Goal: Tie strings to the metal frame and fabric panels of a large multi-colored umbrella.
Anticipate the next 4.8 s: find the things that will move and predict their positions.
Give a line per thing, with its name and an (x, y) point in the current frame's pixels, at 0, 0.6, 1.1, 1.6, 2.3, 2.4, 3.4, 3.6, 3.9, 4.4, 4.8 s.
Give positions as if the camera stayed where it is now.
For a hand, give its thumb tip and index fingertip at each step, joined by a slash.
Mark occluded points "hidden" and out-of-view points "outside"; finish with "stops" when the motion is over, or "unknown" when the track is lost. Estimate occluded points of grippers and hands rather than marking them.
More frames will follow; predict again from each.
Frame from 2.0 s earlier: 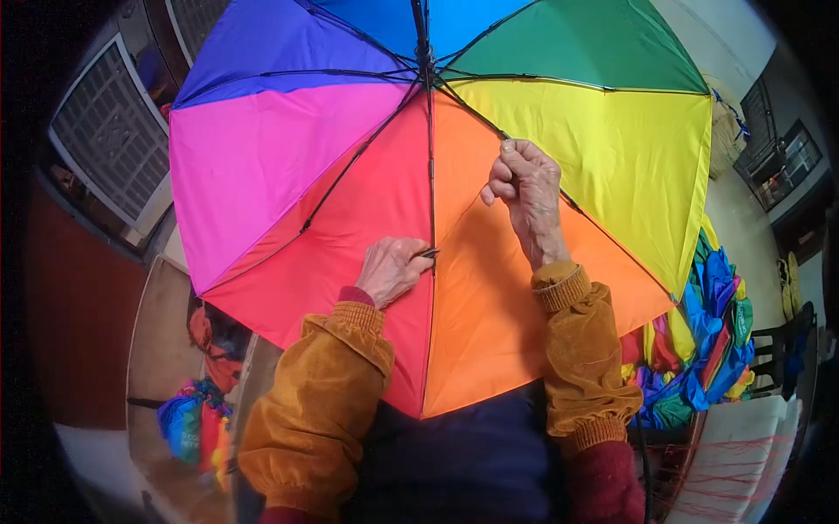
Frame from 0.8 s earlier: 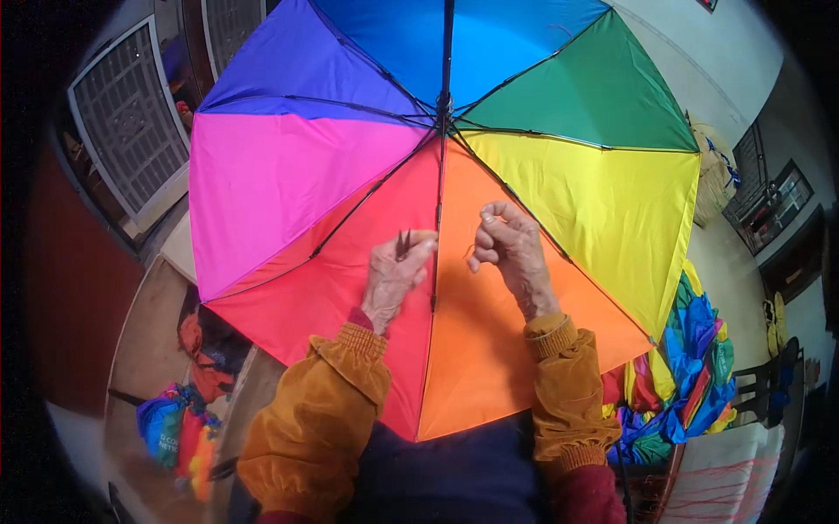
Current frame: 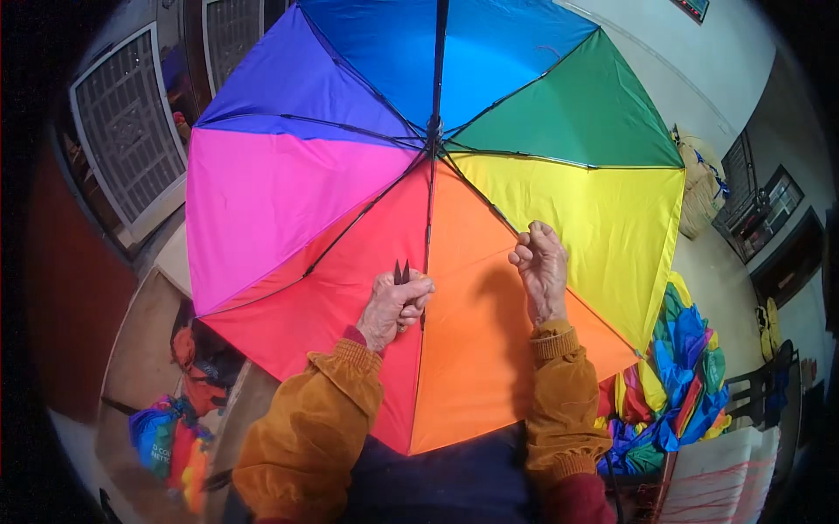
rainbow umbrella: (434, 155) (434, 155) (434, 155) (434, 155) (434, 155) (434, 155) (464, 162) stops
small black thread snips: (401, 276) (400, 276) (404, 277) (400, 274) (386, 265) (384, 264) (435, 237) (428, 238) (431, 239) (432, 241) (437, 236)
needle with red thread: (528, 228) (532, 224) (539, 229) (536, 227) (551, 220) (555, 222) (483, 272) (475, 250) (468, 247) (463, 239) (461, 236)
left hand: (427, 281)/(427, 289) (427, 280)/(427, 288) (428, 281)/(425, 289) (424, 279)/(416, 286) (409, 273)/(400, 280) (407, 272)/(398, 279) (452, 242)/(451, 244) (451, 240)/(450, 242) (451, 242)/(453, 243) (453, 239)/(454, 239) (453, 234)/(451, 240)
right hand: (536, 224)/(533, 226) (538, 222)/(534, 223) (544, 223)/(541, 231) (541, 224)/(534, 222) (557, 220)/(547, 222) (561, 221)/(551, 223) (490, 277)/(490, 283) (482, 254)/(482, 252) (474, 249)/(474, 249) (473, 245)/(467, 245) (473, 243)/(473, 241)

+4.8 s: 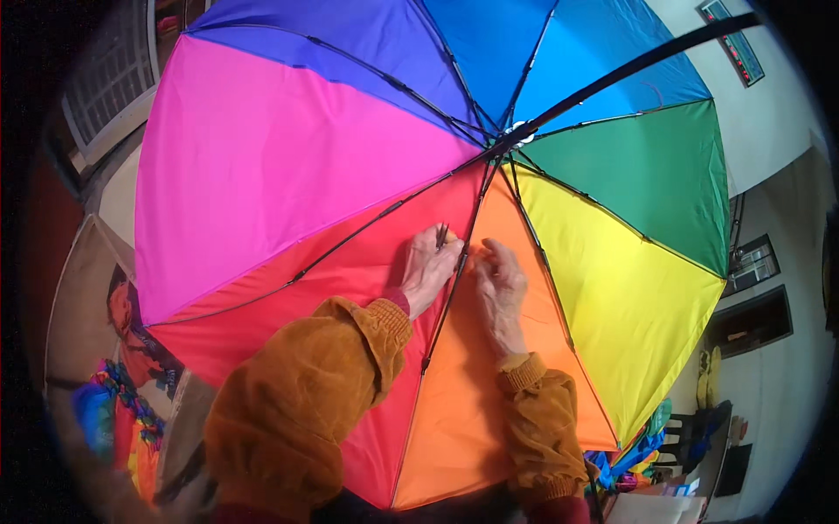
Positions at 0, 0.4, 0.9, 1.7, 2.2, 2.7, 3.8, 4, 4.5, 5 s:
rainbow umbrella: (498, 160) (499, 161) (496, 160) (495, 159) (495, 158) (496, 160) (502, 164) (505, 165) (523, 173) (515, 174)
needle with red thread: (469, 248) (459, 243) (464, 247) (465, 246) (465, 246) (462, 244) (474, 249) (502, 257) (529, 251) hidden
right hand: (481, 259)/(482, 256) (461, 281)/(470, 287) (462, 281)/(471, 287) (462, 281)/(471, 288) (463, 280)/(471, 287) (464, 281)/(472, 287) (479, 258)/(479, 253) (497, 266)/(502, 261) (535, 252)/(527, 252) (580, 255)/(571, 260)

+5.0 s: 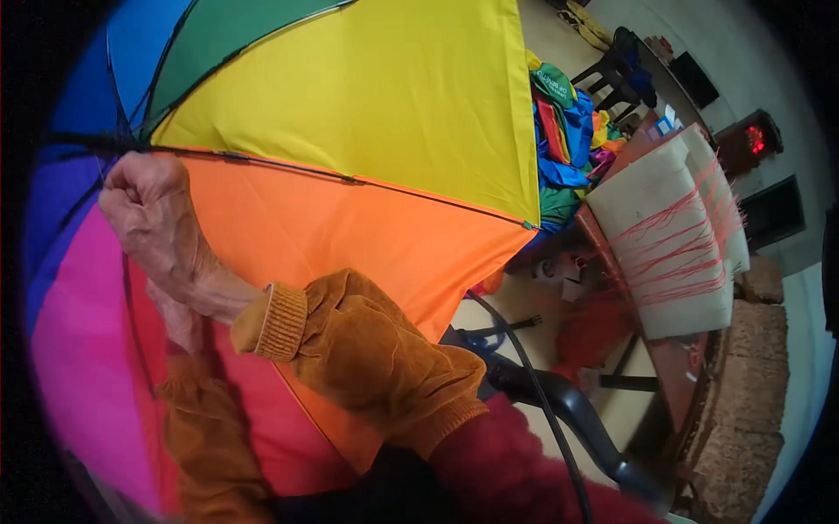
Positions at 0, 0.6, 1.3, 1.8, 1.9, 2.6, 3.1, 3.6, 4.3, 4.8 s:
rainbow umbrella: (142, 149) (130, 151) (181, 153) (152, 153) (146, 147) (146, 147) (138, 152) (133, 160) (142, 156) (146, 149)
needle with red thread: hidden hidden hidden hidden hidden (179, 255) (170, 265) (179, 265) (268, 183) (209, 224)
left hand: (181, 266)/(173, 252) (157, 266)/(154, 258) (623, 428)/(631, 408) (675, 477)/(686, 473) (675, 495)/(680, 493) (570, 445)/(574, 435) (582, 454)/(583, 446) (603, 369)/(604, 372) (195, 249)/(202, 259) (193, 241)/(202, 244)
right hand: (122, 188)/(123, 203) (169, 150)/(165, 163) (250, 198)/(245, 207) (187, 251)/(188, 253) (168, 272)/(169, 274) (204, 239)/(207, 241) (276, 198)/(274, 205) (327, 173)/(324, 184) (270, 182)/(277, 191) (213, 220)/(215, 220)

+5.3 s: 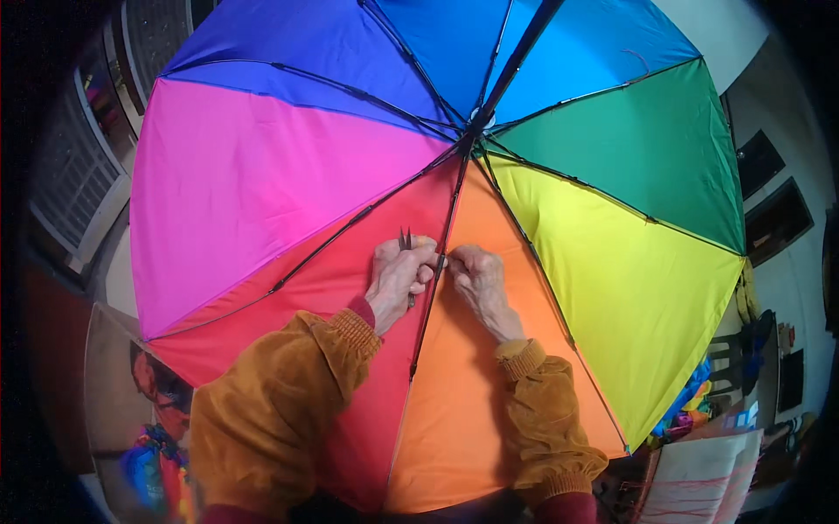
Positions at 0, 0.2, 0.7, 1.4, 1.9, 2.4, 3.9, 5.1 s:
small black thread snips: (405, 244) (408, 243) (415, 240) (419, 242) (411, 245) (416, 247) (424, 242) (424, 242)
needle with red thread: (446, 257) (444, 248) (449, 250) (462, 250) (454, 253) stops
left hand: (429, 248)/(432, 245) (435, 248)/(438, 246) (438, 240)/(434, 248) (439, 245)/(436, 249) (432, 240)/(429, 247) (440, 246)/(435, 254) (439, 242)/(436, 252) (444, 240)/(438, 252)
right hand: (458, 262)/(457, 262) (453, 257)/(451, 255) (460, 249)/(461, 237) (470, 251)/(469, 248) (464, 256)/(463, 250) (457, 261)/(457, 255) (457, 264)/(458, 274) (459, 266)/(461, 277)

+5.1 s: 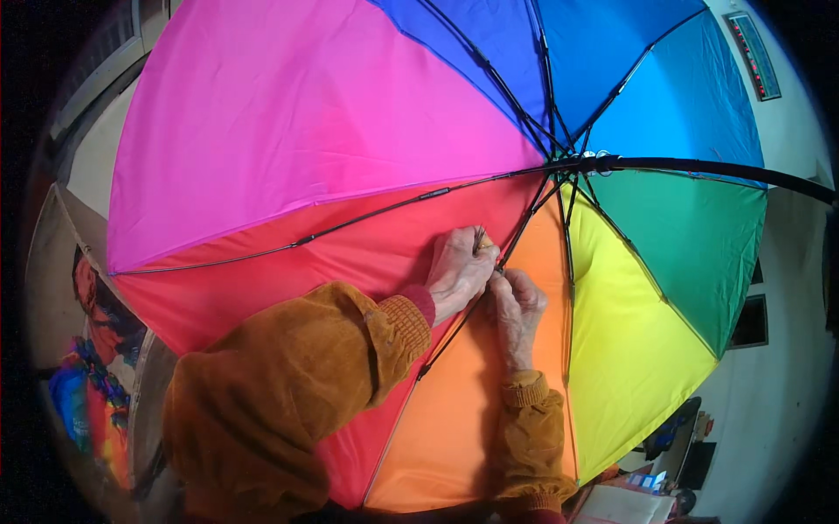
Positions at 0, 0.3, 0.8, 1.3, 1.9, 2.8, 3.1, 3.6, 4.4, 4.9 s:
small black thread snips: (477, 242) (481, 246) (469, 242) (475, 243) (476, 241) (476, 242) (462, 236) (463, 240) (454, 235) (461, 236)
needle with red thread: (499, 265) (502, 262) (494, 259) (499, 259) (496, 261) (499, 257) (491, 261) (519, 263) (495, 255) (491, 255)
left hand: (498, 248)/(488, 259) (502, 250)/(489, 263) (492, 245)/(484, 254) (493, 249)/(486, 256) (483, 264)/(479, 265) (493, 252)/(481, 262) (489, 245)/(481, 253) (495, 257)/(486, 257) (480, 246)/(478, 253) (488, 244)/(483, 249)
right hand: (497, 277)/(493, 287) (497, 275)/(492, 284) (494, 274)/(489, 284) (494, 277)/(495, 291) (497, 280)/(500, 295) (504, 266)/(506, 265) (498, 270)/(501, 267) (531, 274)/(532, 272) (500, 279)/(505, 277) (498, 274)/(500, 269)

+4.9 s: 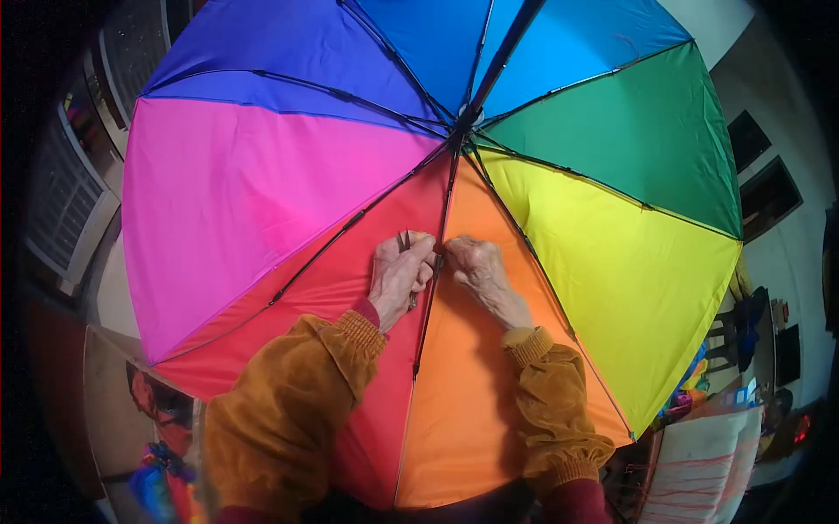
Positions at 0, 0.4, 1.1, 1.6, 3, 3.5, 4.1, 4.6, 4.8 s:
small black thread snips: (404, 244) (409, 240) (432, 248) (418, 232) (418, 241) (420, 234) (429, 236) (437, 237) (421, 235)
needle with red thread: (442, 248) (448, 226) (447, 174) (448, 192) (447, 232) (493, 190) (476, 188) (449, 125) (449, 191)
left hand: (430, 240)/(428, 246) (431, 232)/(427, 242) (449, 244)/(440, 248) (442, 229)/(435, 236) (441, 239)/(435, 249) (435, 233)/(430, 241) (440, 243)/(437, 246) (452, 238)/(447, 244) (436, 237)/(432, 247)
right hand: (457, 261)/(455, 257) (458, 242)/(456, 226) (454, 166)/(456, 187) (455, 187)/(456, 196) (455, 244)/(453, 237) (500, 185)/(494, 192) (482, 181)/(479, 190) (458, 122)/(455, 128) (448, 194)/(449, 201)

